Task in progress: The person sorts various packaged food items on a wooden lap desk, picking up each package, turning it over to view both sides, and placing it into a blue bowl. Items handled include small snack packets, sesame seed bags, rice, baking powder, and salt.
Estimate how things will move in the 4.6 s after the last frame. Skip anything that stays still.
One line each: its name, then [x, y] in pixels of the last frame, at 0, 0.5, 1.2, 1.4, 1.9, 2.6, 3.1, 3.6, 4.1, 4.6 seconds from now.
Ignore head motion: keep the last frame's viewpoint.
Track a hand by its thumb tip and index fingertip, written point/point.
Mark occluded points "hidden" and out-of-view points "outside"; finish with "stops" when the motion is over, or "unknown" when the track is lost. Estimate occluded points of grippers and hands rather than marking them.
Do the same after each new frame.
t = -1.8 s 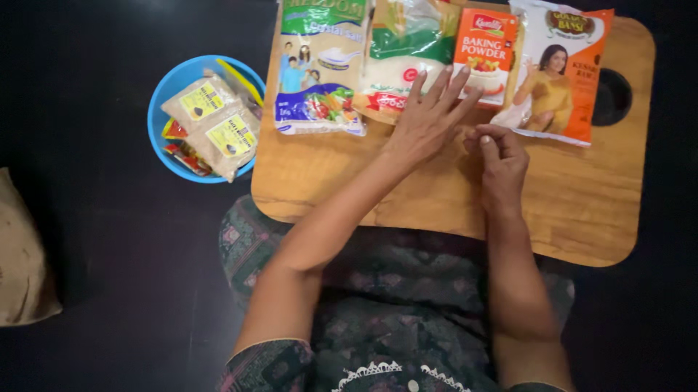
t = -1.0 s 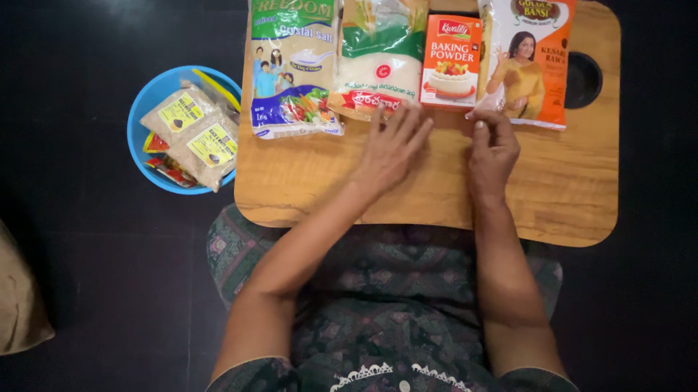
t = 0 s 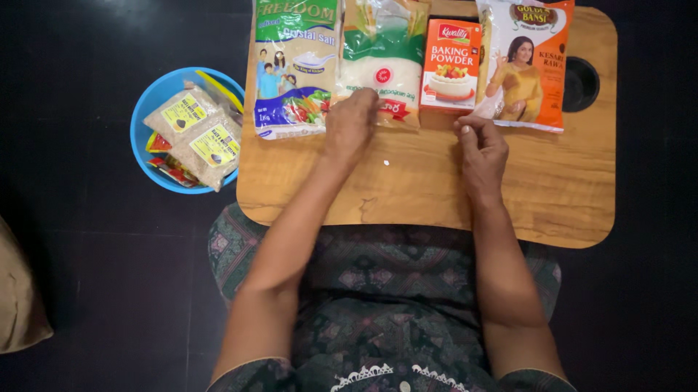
green and orange sugar packet: [383, 60] [382, 59] [382, 57] [382, 57] [376, 109] [382, 162] [396, 163] [391, 162] [396, 165] [420, 139]
left hand: [380, 101]/[373, 101] [370, 105]/[384, 110] [348, 114]/[345, 86] [348, 110]/[348, 96] [368, 150]/[369, 140] [351, 164]/[328, 141] [354, 135]/[371, 129] [342, 130]/[362, 130] [351, 132]/[359, 112] [346, 172]/[385, 134]
right hand: [466, 127]/[462, 120] [466, 124]/[462, 119] [463, 123]/[459, 117] [458, 126]/[455, 119] [451, 126]/[433, 126] [418, 153]/[420, 137] [424, 160]/[426, 128] [421, 169]/[407, 145] [411, 174]/[408, 152] [447, 183]/[427, 148]

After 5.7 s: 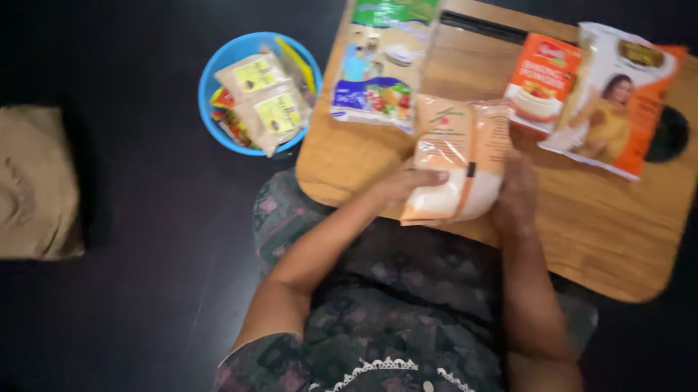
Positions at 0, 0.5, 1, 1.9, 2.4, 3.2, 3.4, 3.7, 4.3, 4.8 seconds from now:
green and orange sugar packet: [458, 161] [256, 68] [224, 38] [268, 78] stops
orange and white Golden Bansi rawa packet: [615, 100] [615, 100] [615, 100] [615, 100] [596, 99] [526, 181] [517, 178] [498, 186] [493, 210] [464, 174]
left hand: [443, 178]/[451, 163] [269, 108]/[261, 89] [237, 87]/[222, 55] [470, 171]/[487, 144] [450, 158]/[461, 137] [466, 202]/[484, 177] [443, 191]/[471, 180] [415, 202]/[449, 175] [463, 228]/[476, 206] [420, 131]/[441, 132]
right hand: [499, 161]/[495, 153] [515, 155]/[508, 148] [510, 163]/[504, 158] [595, 167]/[654, 146] [590, 158]/[609, 160] [557, 166]/[577, 155] [535, 171]/[558, 155] [520, 188]/[543, 184] [537, 193]/[528, 185] [488, 182]/[488, 154]

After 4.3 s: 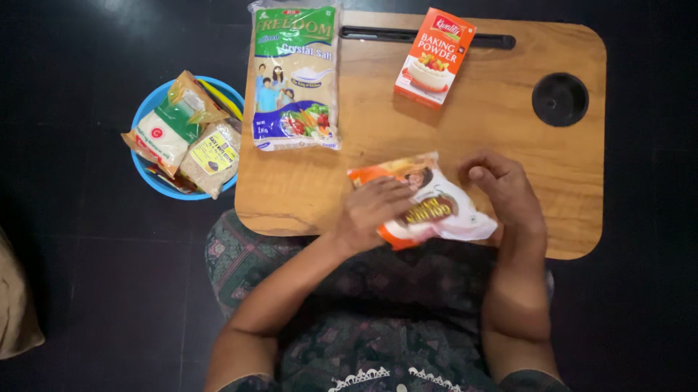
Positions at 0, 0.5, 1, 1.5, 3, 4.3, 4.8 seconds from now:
orange and white Golden Bansi rawa packet: [420, 201] [398, 170] [402, 169] [406, 181] [416, 175] [483, 149] [407, 173]
left hand: [408, 222]/[412, 199] [351, 137]/[373, 134] [357, 132]/[368, 121] [366, 134]/[378, 136] [386, 169]/[382, 125] [385, 184]/[400, 151] [398, 189]/[400, 163]
right hand: [469, 173]/[461, 167] [424, 172]/[421, 145] [433, 162]/[427, 150] [447, 148]/[439, 142] [455, 177]/[449, 164] [491, 196]/[500, 157] [429, 184]/[447, 156]

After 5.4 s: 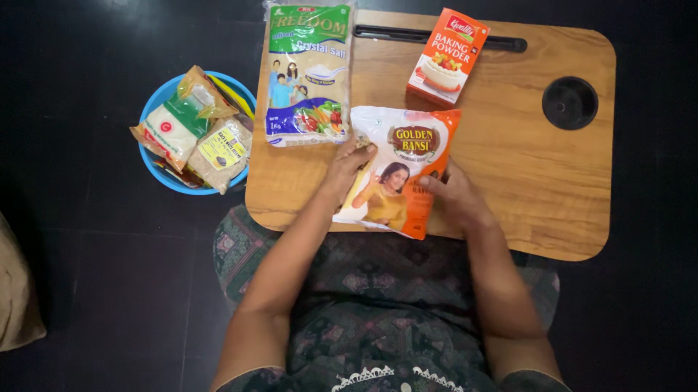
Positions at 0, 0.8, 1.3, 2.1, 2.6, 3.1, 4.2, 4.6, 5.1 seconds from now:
orange and white Golden Bansi rawa packet: [398, 171] [402, 172] [402, 176] [414, 161] [410, 162] [409, 162] [418, 151] [401, 143] [459, 135]
left hand: [372, 151]/[379, 135] [371, 141]/[378, 130] [352, 130]/[374, 127] [394, 163]/[390, 132] [374, 151]/[387, 136] [361, 137]/[381, 136] [399, 173]/[398, 141] [382, 163]/[379, 138] [385, 181]/[398, 130]
right hand: [424, 181]/[419, 157] [428, 173]/[424, 144] [437, 163]/[424, 150] [447, 158]/[447, 138] [442, 159]/[441, 140] [429, 162]/[434, 138] [453, 151]/[449, 133] [419, 191]/[415, 154] [448, 199]/[485, 160]

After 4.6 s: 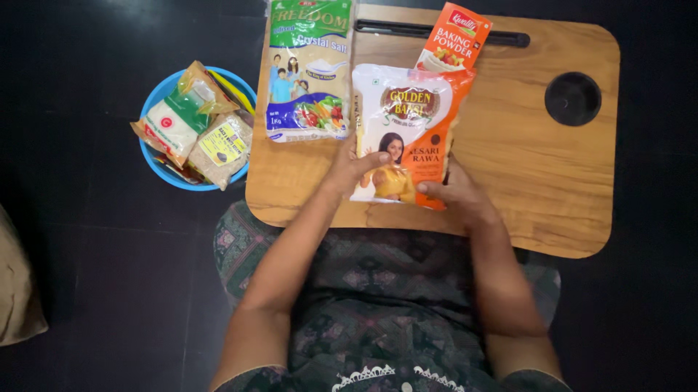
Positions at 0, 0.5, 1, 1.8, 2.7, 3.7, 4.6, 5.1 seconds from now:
orange and white Golden Bansi rawa packet: [405, 137] [462, 130] [387, 152] [374, 131] [198, 137] [220, 139] stops
orange baking powder box: [453, 46] [453, 46] [453, 46] [453, 46] [453, 46] [455, 91] [415, 137] [408, 154]
left hand: [385, 158]/[382, 133] [388, 176]/[402, 125] [377, 156]/[396, 151] [363, 164]/[364, 128] [236, 155]/[225, 131] [449, 136]/[427, 81] [399, 161]/[395, 139] [375, 164]/[400, 143]
right hand: [422, 186]/[418, 149] [451, 194]/[490, 156] [429, 172]/[442, 149] [467, 143]/[452, 138] [448, 156]/[444, 150] [469, 145]/[478, 132] [427, 168]/[427, 138] [399, 192]/[417, 151]

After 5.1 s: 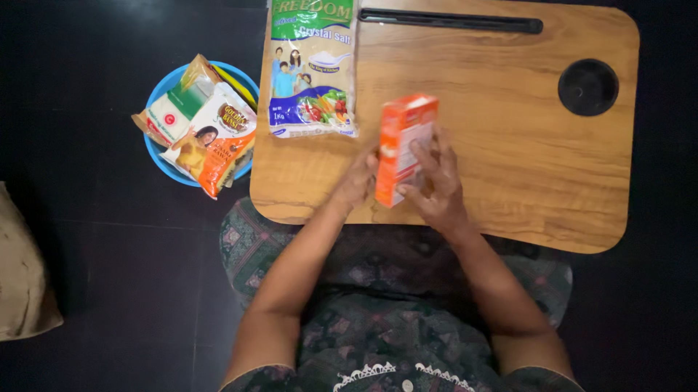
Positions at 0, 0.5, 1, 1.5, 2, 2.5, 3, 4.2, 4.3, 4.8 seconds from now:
orange baking powder box: [406, 149] [427, 129] [440, 118] [432, 113] [431, 110] [430, 110] [429, 111] [452, 144] [435, 120] [180, 112]
left hand: [374, 159]/[400, 138] [403, 123]/[414, 105] [412, 124]/[419, 95] [405, 114]/[408, 89] [403, 110]/[404, 87] [402, 110]/[404, 86] [402, 110]/[406, 84] [433, 146]/[443, 125] [410, 128]/[412, 103] [184, 117]/[149, 108]
right hand: [399, 188]/[416, 146] [436, 163]/[449, 122] [450, 144]/[465, 111] [443, 141]/[457, 109] [443, 140]/[454, 110] [442, 141]/[452, 111] [442, 140]/[451, 111] [428, 158]/[422, 142] [434, 157]/[426, 143] [438, 155]/[430, 139]

